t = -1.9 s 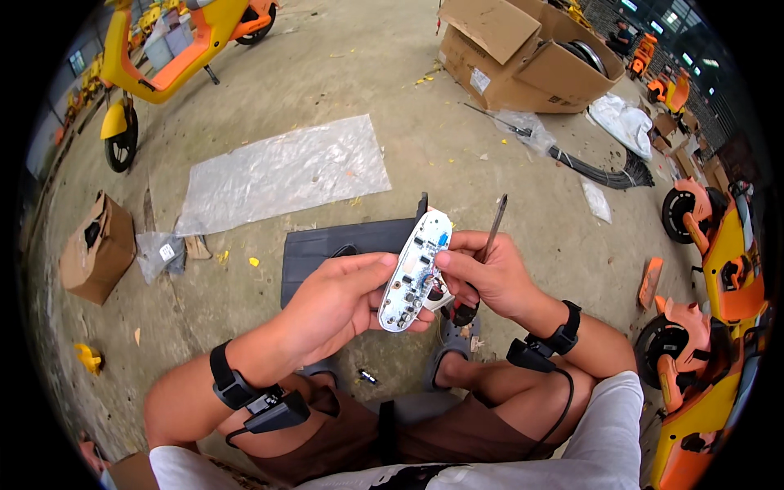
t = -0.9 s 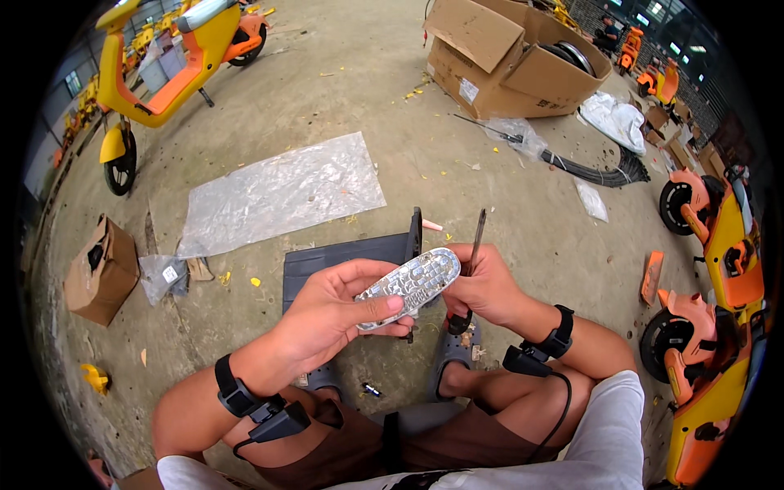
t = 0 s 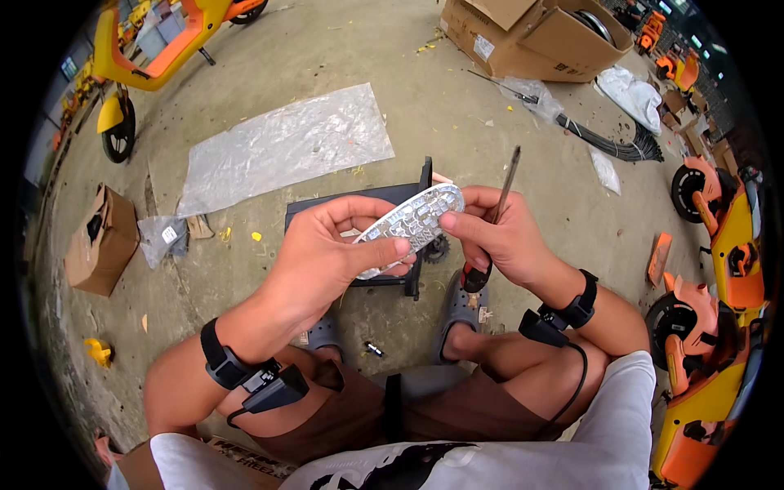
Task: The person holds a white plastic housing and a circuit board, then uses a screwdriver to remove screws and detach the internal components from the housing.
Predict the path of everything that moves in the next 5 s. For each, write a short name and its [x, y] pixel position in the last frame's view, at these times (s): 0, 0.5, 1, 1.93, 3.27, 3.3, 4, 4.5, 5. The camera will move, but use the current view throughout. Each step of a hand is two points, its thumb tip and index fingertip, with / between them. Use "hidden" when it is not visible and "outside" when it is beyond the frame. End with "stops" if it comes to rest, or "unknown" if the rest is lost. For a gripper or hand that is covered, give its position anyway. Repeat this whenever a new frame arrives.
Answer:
oval white circuit board: [408, 229] [418, 228] [435, 206] [442, 207] [438, 209] [438, 210] [437, 206] [425, 203] [419, 212]
white plastic housing: [353, 235] [395, 237] [446, 239] [460, 242] [425, 249] [427, 250] [418, 244] [440, 244] [450, 253]
black and red screwdriver: [491, 229] [501, 222] [520, 222] [531, 229] [520, 231] [521, 230] [523, 227] [514, 231] [510, 236]
left hand: [402, 241]/[402, 215] [379, 198]/[411, 211] [371, 207]/[395, 177] [352, 194]/[385, 174] [349, 190]/[384, 180] [349, 191]/[384, 180] [364, 214]/[385, 175] [359, 212]/[371, 175] [373, 219]/[368, 189]
right hand: [446, 218]/[436, 216] [457, 213]/[450, 209] [474, 213]/[489, 211] [483, 219]/[497, 223] [479, 220]/[494, 227] [479, 219]/[495, 227] [483, 213]/[498, 224] [463, 220]/[479, 222] [453, 229]/[468, 231]

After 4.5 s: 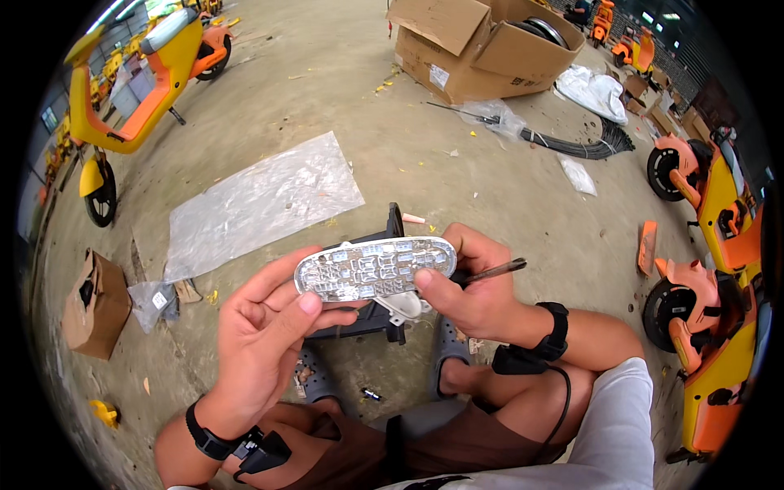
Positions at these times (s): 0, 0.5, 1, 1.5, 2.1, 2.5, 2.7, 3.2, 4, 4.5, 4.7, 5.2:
oval white circuit board: [375, 268] [371, 276] [362, 280] [356, 287] [354, 287] [360, 302] [359, 304] [358, 283] [370, 257] [366, 257] [364, 257] [355, 285]
white plastic housing: [394, 305] [408, 310] [373, 311] [384, 317] [368, 258] [366, 322] [361, 262] [365, 322] [374, 315] [375, 301] [375, 313] [363, 252]
black and red screwdriver: [469, 278] [466, 284] [461, 287] [460, 286] [459, 287] [464, 286] [463, 286] [464, 280] [463, 272] [460, 270] [461, 271] [458, 291]
left hand: [311, 289]/[321, 248] [328, 291]/[322, 259] [324, 291]/[320, 264] [335, 305]/[327, 265] [338, 310]/[323, 279] [338, 324]/[329, 299] [338, 329]/[329, 308] [334, 306]/[324, 264] [290, 264]/[327, 248] [289, 264]/[322, 250] [286, 261]/[320, 248] [306, 258]/[351, 267]
right hand: [415, 278]/[433, 275] [407, 287]/[424, 285] [401, 292]/[413, 289] [402, 292]/[410, 291] [413, 287]/[398, 263] [417, 288]/[402, 265] [415, 288]/[400, 265] [407, 289]/[398, 267] [414, 265]/[409, 261] [410, 265]/[403, 256] [407, 268]/[399, 258] [408, 292]/[391, 270]

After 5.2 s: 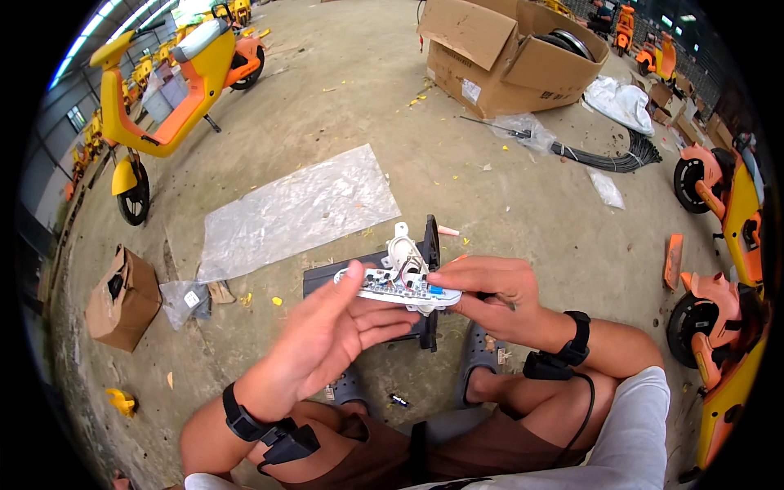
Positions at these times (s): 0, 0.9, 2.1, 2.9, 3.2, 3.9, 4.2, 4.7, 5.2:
oval white circuit board: [398, 289] [382, 288] [422, 342] [419, 346] [418, 345] [417, 343] [395, 326] [390, 321] [418, 286]
white plastic housing: [407, 260] [430, 250] [460, 368] [449, 374] [449, 379] [438, 384] [442, 370] [416, 298] [442, 322]
black and red screwdriver: [492, 298] [493, 292] [482, 301] [485, 295] [484, 295] [482, 293] [464, 291] [466, 315] [491, 278]
left hand: [355, 263]/[394, 273] [384, 301]/[399, 280] [425, 359]/[437, 322] [421, 350]/[436, 336] [420, 349]/[433, 336] [416, 339]/[431, 330] [389, 303]/[406, 301] [371, 296]/[381, 287] [390, 307]/[404, 317]
right hand: [446, 298]/[432, 276] [448, 294]/[429, 266] [437, 313]/[425, 301] [439, 307]/[428, 304] [439, 307]/[429, 304] [435, 302]/[423, 297] [433, 312]/[416, 285] [428, 349]/[409, 320] [446, 269]/[441, 272]

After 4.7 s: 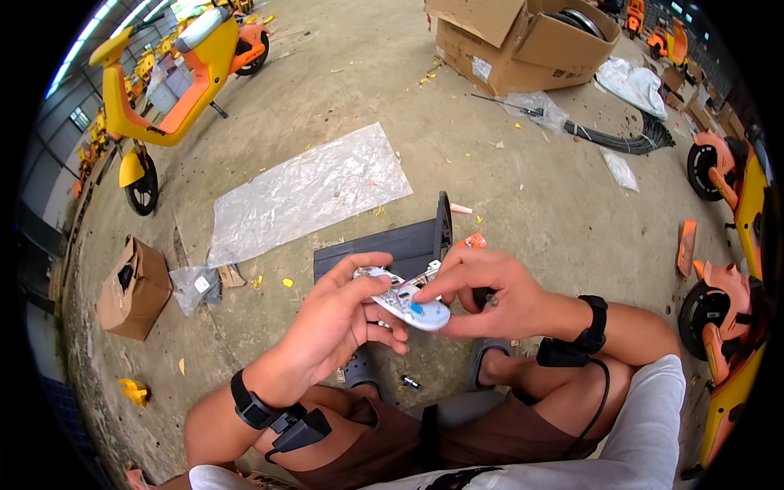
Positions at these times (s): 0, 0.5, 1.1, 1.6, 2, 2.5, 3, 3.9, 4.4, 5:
oval white circuit board: [402, 299] [431, 262] [434, 270] [429, 303] [424, 305] [409, 294] [386, 283] [278, 246] [260, 240] [304, 246]
white plastic housing: [429, 274] [456, 299] [444, 305] [449, 334] [445, 333] [436, 323] [427, 306] [348, 264] [343, 265] [335, 267]
black and red screwdriver: [481, 292] [507, 253] [503, 254] [495, 266] [490, 268] [492, 260] [490, 199] [463, 270] [434, 325] [434, 284]
left hand: [381, 272]/[392, 263] [402, 283]/[416, 294] [399, 276]/[414, 263] [409, 292]/[426, 285] [425, 311]/[441, 295] [415, 300]/[425, 283] [388, 273]/[404, 268] [273, 243]/[288, 231] [227, 235]/[269, 217] [274, 247]/[311, 228]
right hand: [441, 328]/[421, 297] [461, 243]/[454, 247] [461, 242]/[456, 250] [445, 273]/[441, 278] [440, 275]/[436, 278] [450, 242]/[442, 254] [480, 177]/[474, 162] [446, 256]/[433, 236] [413, 315]/[403, 307] [418, 269]/[404, 261]

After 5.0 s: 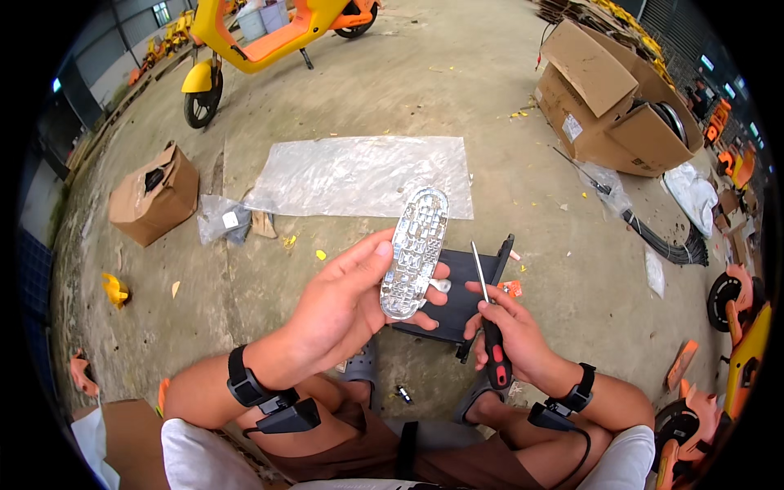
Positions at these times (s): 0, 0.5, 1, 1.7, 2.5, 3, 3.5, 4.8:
oval white circuit board: [414, 252] [450, 322] [459, 299] [427, 345] [445, 306] [439, 284] [432, 262] [466, 271]
white plastic housing: [439, 285] [457, 275] [441, 329] [416, 398] [458, 353] [457, 280] [449, 351] [473, 335]
black and red screwdriver: [491, 323] [517, 312] [531, 305] [500, 327] [511, 314] [399, 278] [396, 274] [446, 290]
left hand: [386, 242]/[422, 235] [448, 348]/[468, 308] [439, 310]/[445, 292] [444, 324]/[449, 324] [433, 311]/[438, 317] [383, 260]/[394, 270] [387, 274]/[408, 286] [433, 286]/[448, 294]
right hand: [485, 306]/[470, 291] [492, 307]/[474, 298] [501, 300]/[489, 288] [479, 317]/[464, 319] [510, 278]/[492, 275] [437, 263]/[428, 263] [615, 215]/[592, 221] [529, 458]/[520, 459]

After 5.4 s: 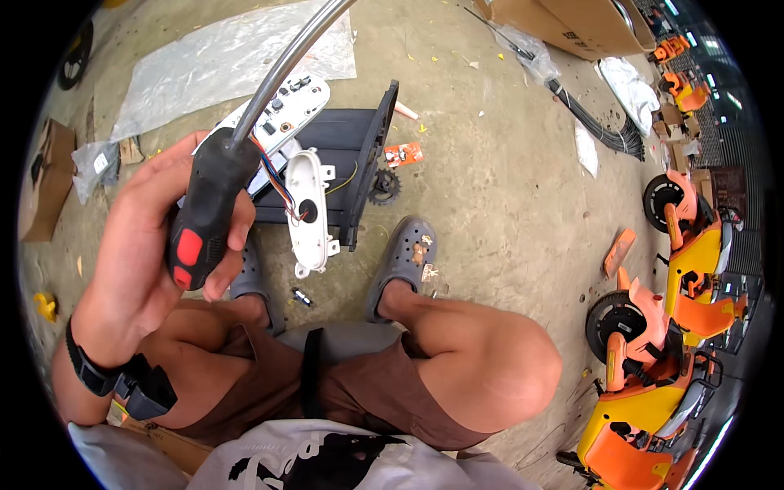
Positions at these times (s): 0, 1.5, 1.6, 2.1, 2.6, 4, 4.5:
oval white circuit board: [270, 127] [230, 123] [212, 118] [77, 94] hidden hidden hidden
white plastic housing: [309, 213] [255, 275] [232, 281] [130, 214] [109, 178] [106, 197] [112, 184]
black and red screwdriver: [228, 154] [289, 164] [280, 148] [416, 13] [338, 124] [305, 160] [308, 157]
left hand: [206, 154]/[241, 164] [219, 138]/[246, 147] [200, 124]/[228, 135] [70, 95]/[108, 92] unknown
right hand: [462, 353]/[454, 353] [417, 264]/[389, 235] [247, 226]/[265, 201] outside/[370, 21] [361, 149]/[358, 116] [317, 181]/[319, 148] [323, 177]/[325, 144]

